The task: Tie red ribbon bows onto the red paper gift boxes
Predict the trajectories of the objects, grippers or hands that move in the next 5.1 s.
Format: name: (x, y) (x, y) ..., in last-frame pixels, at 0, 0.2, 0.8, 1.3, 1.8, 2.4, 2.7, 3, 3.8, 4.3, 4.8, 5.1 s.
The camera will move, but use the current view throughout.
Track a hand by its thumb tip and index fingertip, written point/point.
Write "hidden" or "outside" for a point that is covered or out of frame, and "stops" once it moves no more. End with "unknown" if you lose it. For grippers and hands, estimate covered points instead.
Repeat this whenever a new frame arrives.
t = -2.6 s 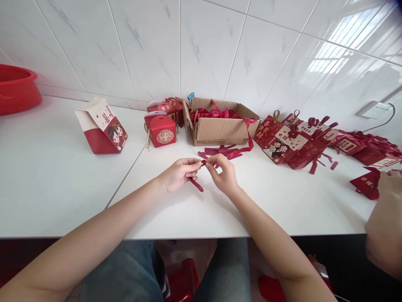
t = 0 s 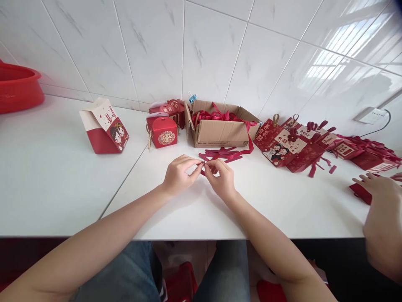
short dark red strap: (203, 171) (203, 168) (202, 167) (208, 174) (204, 178) (205, 174) (204, 177) (212, 174) (219, 174) (212, 186) (202, 175) (200, 181)
red and cream gift box with cartoon couple: (105, 129) (105, 129) (105, 129) (105, 129) (105, 129) (105, 129) (105, 129) (105, 129) (183, 159) (194, 165) (195, 168) (196, 170)
left hand: (201, 165)/(203, 165) (200, 166)/(203, 165) (200, 166)/(203, 168) (200, 167)/(203, 170) (201, 166)/(202, 168) (203, 167)/(204, 168) (206, 169)/(205, 166) (143, 125)/(104, 112) (183, 146)/(178, 128) (195, 155)/(191, 150) (198, 158)/(193, 155) (198, 161)/(193, 157)
right hand: (207, 167)/(205, 168) (206, 167)/(203, 168) (206, 167)/(203, 169) (208, 168)/(205, 168) (207, 167)/(209, 167) (209, 167)/(205, 167) (209, 168)/(207, 169) (220, 160)/(221, 162) (223, 156)/(227, 160) (213, 167)/(216, 168) (221, 160)/(224, 162) (216, 164)/(218, 165)

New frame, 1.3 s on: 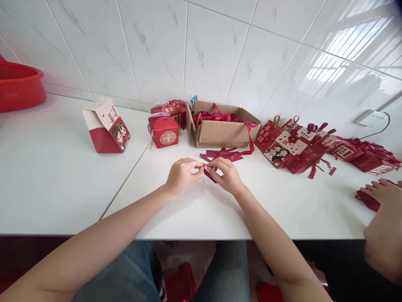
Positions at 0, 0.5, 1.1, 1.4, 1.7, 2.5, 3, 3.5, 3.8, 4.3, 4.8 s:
short dark red strap: (209, 174) (206, 178) (207, 174) (205, 177) (213, 175) (220, 175) (214, 186) (204, 175) (202, 181) (204, 176) (205, 177)
red and cream gift box with cartoon couple: (107, 128) (107, 128) (107, 128) (107, 128) (107, 128) (185, 160) (196, 165) (197, 168) (198, 170) stops
left hand: (201, 168)/(204, 170) (202, 167)/(204, 168) (204, 167)/(205, 169) (208, 169)/(206, 167) (145, 125)/(107, 111) (185, 146)/(180, 128) (196, 155)/(192, 150) (200, 159)/(195, 155) (200, 161)/(195, 157) stops
right hand: (210, 169)/(207, 168) (209, 167)/(211, 167) (211, 167)/(206, 167) (210, 168)/(208, 170) (221, 161)/(223, 163) (224, 157)/(228, 161) (214, 167)/(217, 168) (223, 160)/(226, 162) (218, 164)/(220, 165) (222, 163)/(222, 165) (216, 166)/(216, 157)

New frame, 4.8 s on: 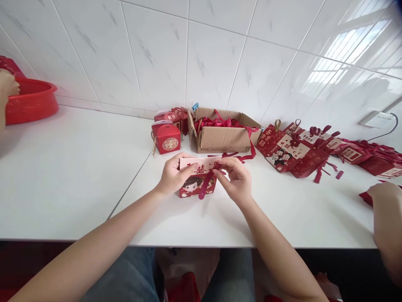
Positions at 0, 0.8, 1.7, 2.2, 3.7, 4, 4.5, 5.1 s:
short dark red strap: (206, 182) (197, 184) (185, 173) (184, 177) (208, 168) (202, 170) (204, 165) (202, 171)
red and cream gift box with cartoon couple: (198, 177) (198, 177) (200, 182) (202, 184) (222, 184) (219, 183) (219, 183) (222, 184)
left hand: (200, 165)/(195, 163) (199, 166)/(195, 164) (204, 170)/(201, 168) (204, 181)/(207, 172) (196, 174)/(214, 179) (207, 183)/(218, 168) (204, 167)/(214, 160) (205, 173)/(219, 170)
right hand: (217, 172)/(217, 163) (216, 172)/(212, 166) (213, 175)/(212, 175) (215, 178)/(208, 180) (218, 173)/(224, 176) (216, 175)/(222, 179) stops

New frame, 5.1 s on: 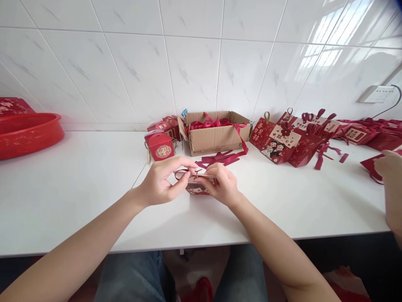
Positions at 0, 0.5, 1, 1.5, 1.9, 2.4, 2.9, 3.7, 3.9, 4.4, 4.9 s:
short dark red strap: (182, 174) (183, 178) (180, 177) (182, 179) (179, 180) (179, 180) (180, 181) (182, 182) (182, 183) (182, 182) (179, 177)
red and cream gift box with cartoon couple: (198, 184) (197, 180) (193, 176) (190, 175) (191, 175) (191, 175) (191, 174) (192, 175) (192, 175) (193, 177) (193, 178)
left hand: (186, 175)/(197, 171) (188, 184)/(200, 170) (186, 181)/(194, 169) (186, 181)/(192, 175) (187, 183)/(192, 175) (189, 184)/(191, 168) (189, 183)/(192, 178) (188, 180)/(190, 183) (188, 181)/(189, 184) (188, 181)/(189, 183) (188, 181)/(188, 169)
right hand: (198, 179)/(204, 180) (196, 179)/(199, 180) (193, 180)/(197, 182) (195, 182)/(192, 185) (194, 184)/(193, 189) (195, 186)/(194, 193) (194, 184)/(198, 188) (192, 186)/(192, 180) (193, 185)/(193, 182) (194, 185)/(195, 184) (193, 182)/(193, 178)

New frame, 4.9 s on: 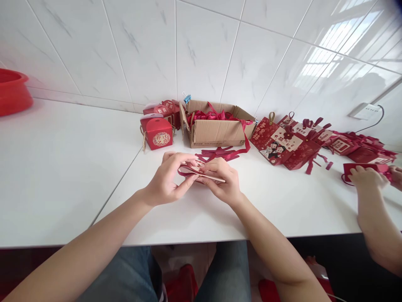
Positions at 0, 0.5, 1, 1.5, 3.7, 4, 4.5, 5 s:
short dark red strap: (186, 170) (229, 143) (273, 147) (232, 172) hidden hidden hidden hidden
red and cream gift box with cartoon couple: (201, 173) (225, 170) (275, 171) hidden (279, 139) (276, 135) (271, 140) (271, 140)
red gift box with gold emblem and rope handles: (158, 133) (158, 133) (158, 133) (158, 133) (158, 133) (158, 133) (157, 134) (167, 146)
left hand: (194, 175)/(198, 162) (197, 173)/(196, 152) (198, 175)/(202, 159) (227, 180)/(228, 165) (156, 150)/(134, 131) (156, 151)/(136, 131) (160, 142)/(135, 127) (167, 155)/(157, 138)
right hand: (200, 177)/(201, 172) (232, 151)/(233, 150) (274, 153)/(276, 152) (241, 184)/(242, 180) (265, 154)/(275, 153) (265, 150)/(275, 152) (269, 155)/(284, 156) (224, 159)/(224, 149)

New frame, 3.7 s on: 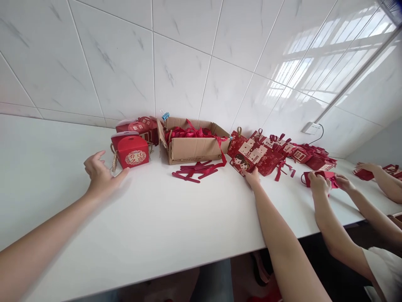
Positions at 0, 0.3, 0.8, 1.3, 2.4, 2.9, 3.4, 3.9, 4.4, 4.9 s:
red gift box with gold emblem and rope handles: (132, 151) (132, 151) (131, 154) (142, 167) (161, 182) (156, 192) (160, 192) (160, 194) (161, 196) (160, 198)
long red satin ribbon: hidden hidden hidden hidden hidden (249, 234) (212, 212) (209, 211) stops
left hand: (129, 171)/(104, 151) (130, 172)/(107, 152) (135, 162)/(105, 147) (142, 176)/(131, 158) (161, 195)/(148, 163) (150, 189)/(145, 163) (158, 192)/(150, 165) (158, 194)/(153, 166) (158, 194)/(154, 167) (155, 194)/(156, 170)
right hand: (242, 168)/(250, 167) (241, 165)/(250, 166) (244, 170)/(257, 169) (203, 176)/(203, 166) unknown

